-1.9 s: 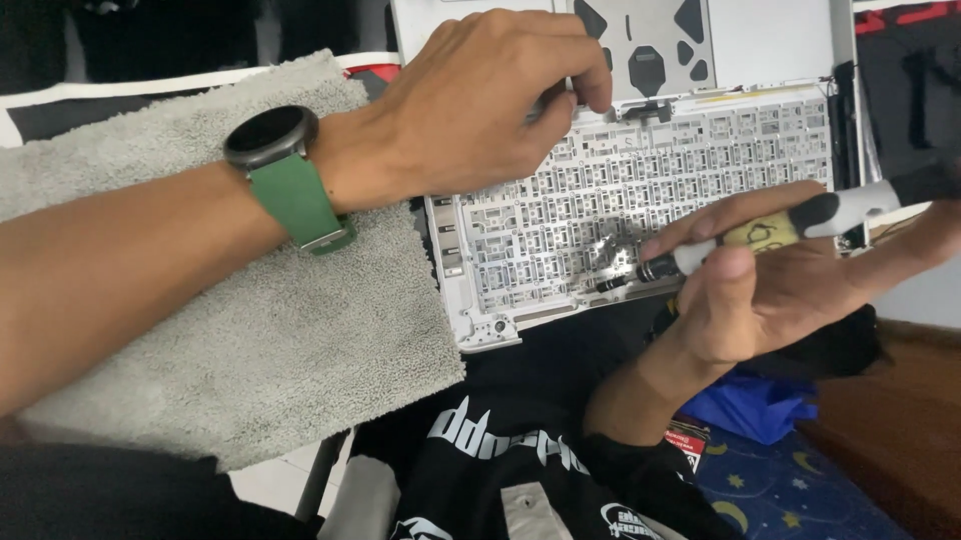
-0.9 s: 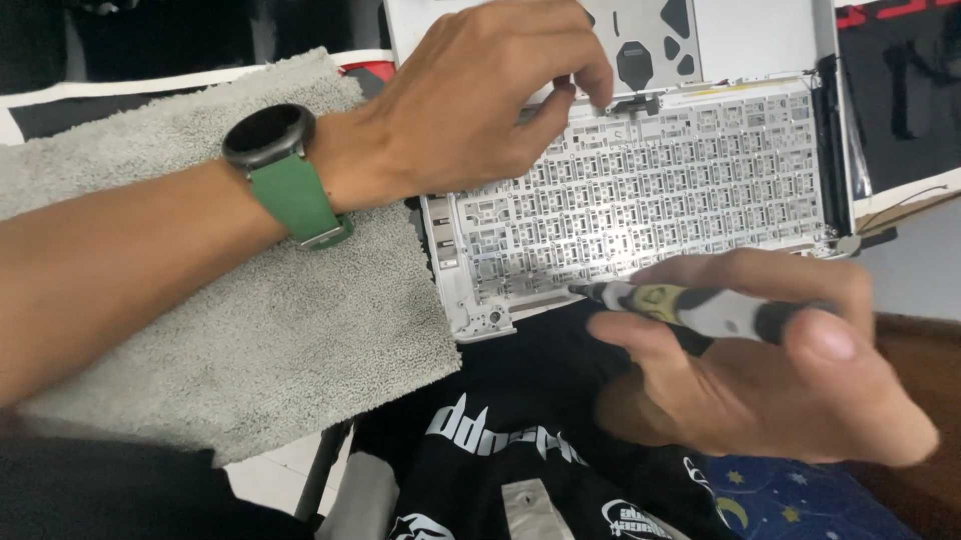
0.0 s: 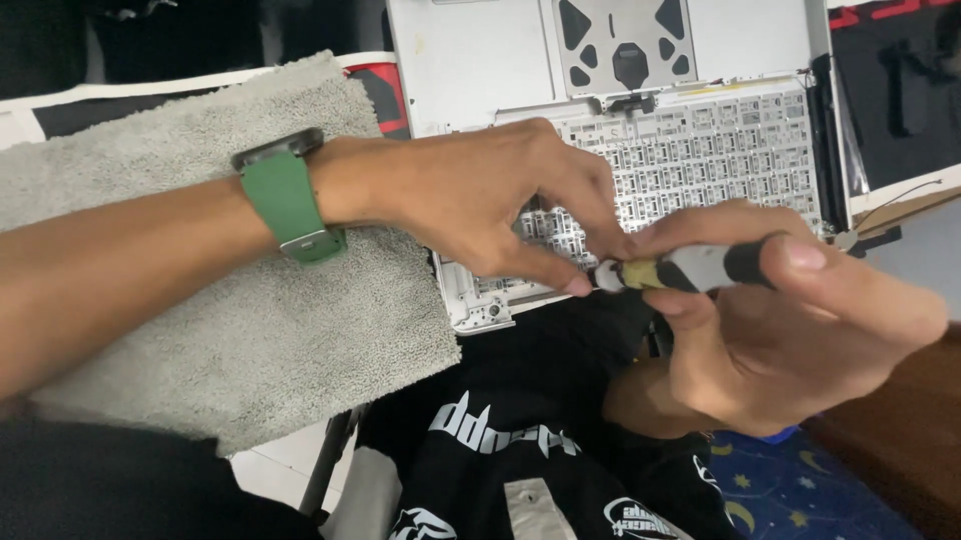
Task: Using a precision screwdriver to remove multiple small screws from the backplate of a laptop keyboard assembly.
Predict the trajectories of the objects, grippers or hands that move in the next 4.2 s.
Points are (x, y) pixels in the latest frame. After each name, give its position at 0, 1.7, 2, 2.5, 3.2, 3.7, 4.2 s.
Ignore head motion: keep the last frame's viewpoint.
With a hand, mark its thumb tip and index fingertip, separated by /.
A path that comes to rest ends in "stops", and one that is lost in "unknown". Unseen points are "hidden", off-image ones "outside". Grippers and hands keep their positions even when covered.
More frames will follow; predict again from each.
white and black precision screwdriver with yellow label: (661, 273) (656, 284) (648, 290) (631, 236) (662, 261) (661, 251) (664, 251)
left hand: (585, 308)/(612, 266) (597, 329)/(617, 276) (593, 327)/(592, 279) (608, 300)/(594, 261) (594, 320)/(613, 280) stops
right hand: (640, 286)/(791, 273) (647, 290)/(800, 273) (644, 297)/(777, 279) (650, 244)/(655, 228) (648, 276)/(653, 290) (766, 268)/(649, 295) (767, 277)/(646, 297)

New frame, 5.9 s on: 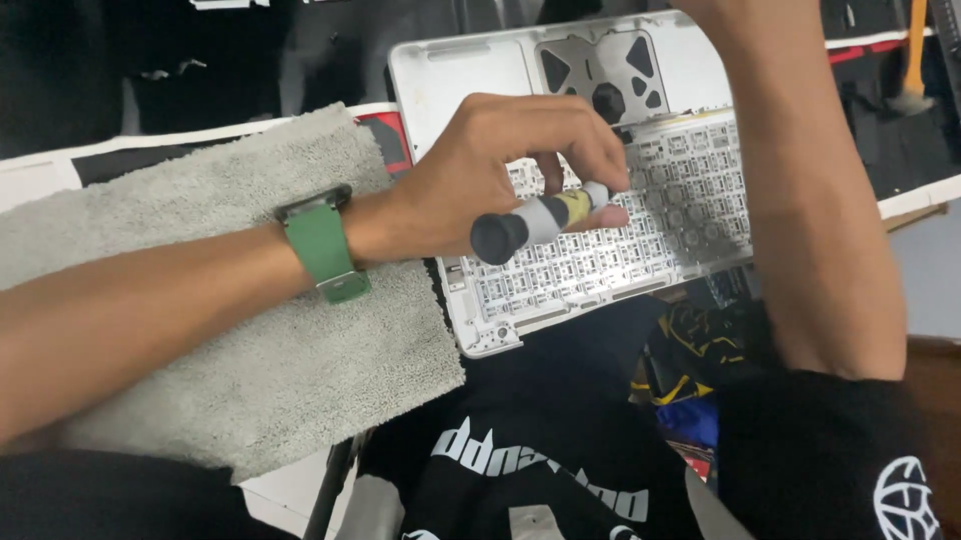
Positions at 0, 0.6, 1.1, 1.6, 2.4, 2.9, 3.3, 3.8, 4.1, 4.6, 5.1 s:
white and black precision screwdriver with yellow label: (553, 214) (576, 221) (577, 224) (684, 218) (663, 164) (710, 159) (794, 176) (756, 182) (766, 180) (758, 176) (754, 175)
left hand: (624, 227)/(614, 201) (633, 242)/(625, 208) (632, 236)/(637, 201) (742, 253)/(749, 214) (674, 244)/(682, 210) (681, 234)/(697, 192) (679, 204)/(679, 146) (591, 149)/(585, 129) (602, 144)/(589, 133) (604, 136)/(581, 130) (592, 119)/(580, 130)

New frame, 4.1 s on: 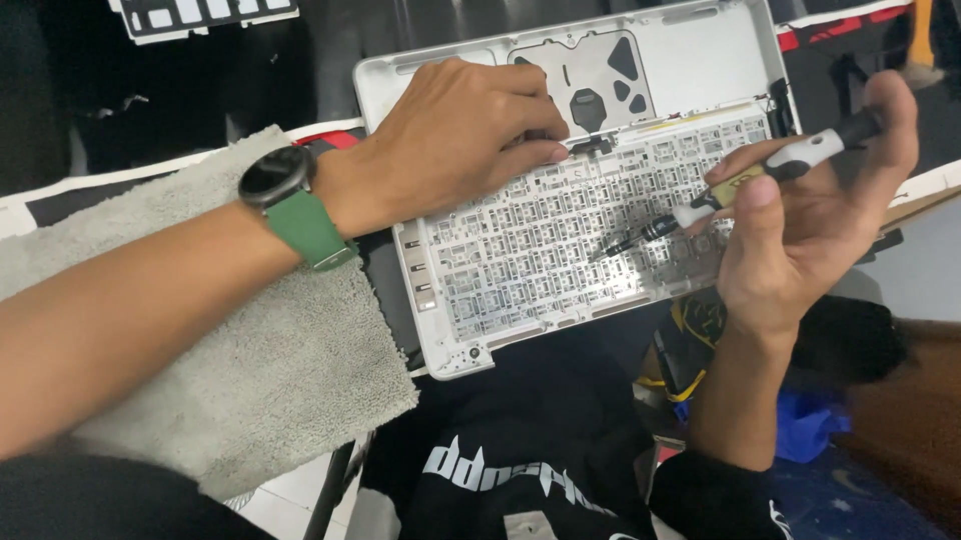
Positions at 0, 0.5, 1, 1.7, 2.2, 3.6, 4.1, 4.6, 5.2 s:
white and black precision screwdriver with yellow label: (739, 186) (733, 181) (730, 179) (892, 251) (848, 256) (803, 392) (748, 296) (723, 295) (706, 298)
left hand: (567, 153)/(555, 141) (566, 145)/(545, 139) (551, 129)/(543, 139) (530, 145)/(497, 171) (504, 129)/(502, 157) (529, 158)/(547, 157) (489, 289)/(543, 164) (476, 312)/(545, 157) (488, 310)/(550, 158)
right hand: (757, 171)/(877, 86) (747, 169)/(858, 88) (741, 170)/(851, 89) outside/(921, 233) (838, 256)/(841, 223) (856, 429)/(936, 394) (807, 330)/(907, 312) (779, 302)/(893, 297) (746, 309)/(879, 330)

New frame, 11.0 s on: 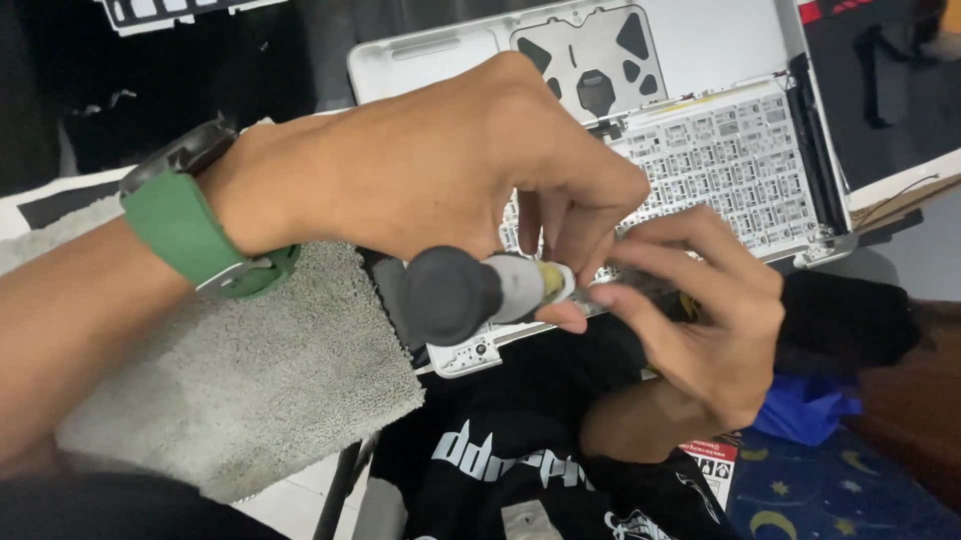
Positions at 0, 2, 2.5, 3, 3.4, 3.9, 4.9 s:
white and black precision screwdriver with yellow label: (526, 285) (528, 266) (526, 263) (521, 259) (516, 223) (592, 187) (724, 133)
left hand: (592, 341)/(549, 262) (575, 189)/(616, 213) (573, 183)/(601, 214) (577, 199)/(591, 215) (574, 190)/(604, 186) (583, 229)/(581, 210) (519, 140)/(556, 143)

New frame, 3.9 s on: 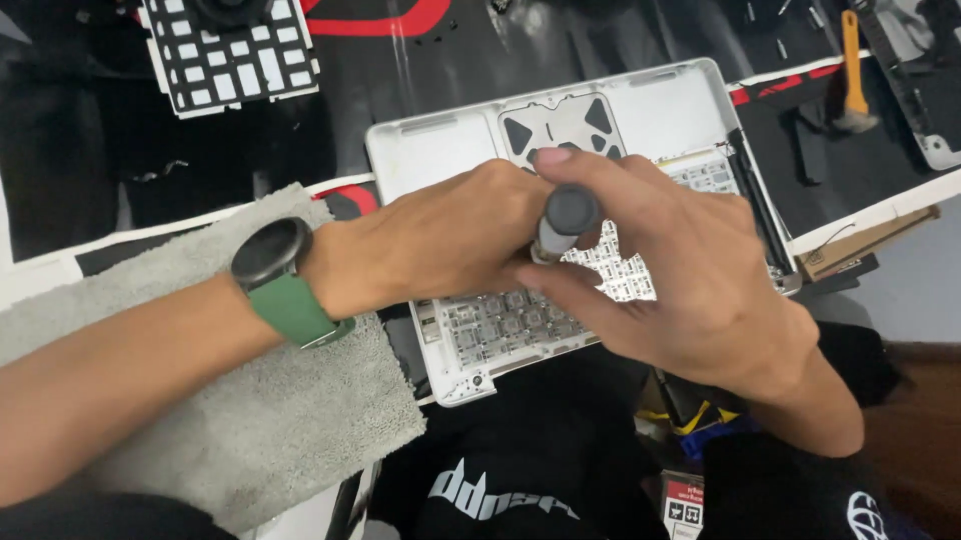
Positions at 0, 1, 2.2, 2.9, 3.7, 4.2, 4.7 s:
white and black precision screwdriver with yellow label: (556, 237) (655, 194) (559, 170) (556, 176) (532, 179) (535, 174) (554, 191)
left hand: (554, 273)/(550, 256) (498, 201)/(529, 203) (484, 226)/(527, 208) (485, 220)/(522, 205) (514, 248)/(518, 222) (506, 255)/(537, 226) (495, 264)/(529, 222)
right hand: (512, 260)/(561, 164) (652, 208)/(725, 105) (563, 169)/(619, 88) (506, 185)/(601, 121) (525, 192)/(567, 122) (526, 188)/(590, 102) (484, 219)/(550, 183)

